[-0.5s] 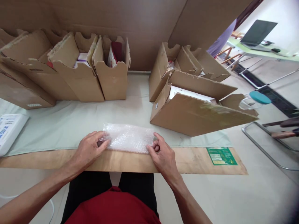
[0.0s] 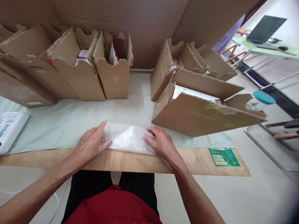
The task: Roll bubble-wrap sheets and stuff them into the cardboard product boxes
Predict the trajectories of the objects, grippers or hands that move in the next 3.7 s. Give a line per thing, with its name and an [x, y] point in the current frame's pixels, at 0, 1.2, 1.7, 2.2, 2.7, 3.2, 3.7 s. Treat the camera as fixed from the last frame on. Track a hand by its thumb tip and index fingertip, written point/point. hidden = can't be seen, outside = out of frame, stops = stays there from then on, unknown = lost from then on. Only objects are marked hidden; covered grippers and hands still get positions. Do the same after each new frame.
clear bubble-wrap sheet: [128, 138] [126, 139] [130, 136] [132, 159] [232, 148] [261, 102] [253, 107]
left hand: [108, 140]/[106, 123] [119, 148]/[117, 134] [115, 149]/[111, 132] [130, 160]/[124, 132] [175, 151]/[186, 113] [195, 113]/[187, 111] [222, 97]/[200, 104]
right hand: [146, 136]/[148, 133] [136, 159]/[138, 141] [136, 148]/[130, 141] [139, 165]/[142, 140] [251, 155]/[257, 147] [269, 103]/[278, 94] [263, 106]/[254, 94]

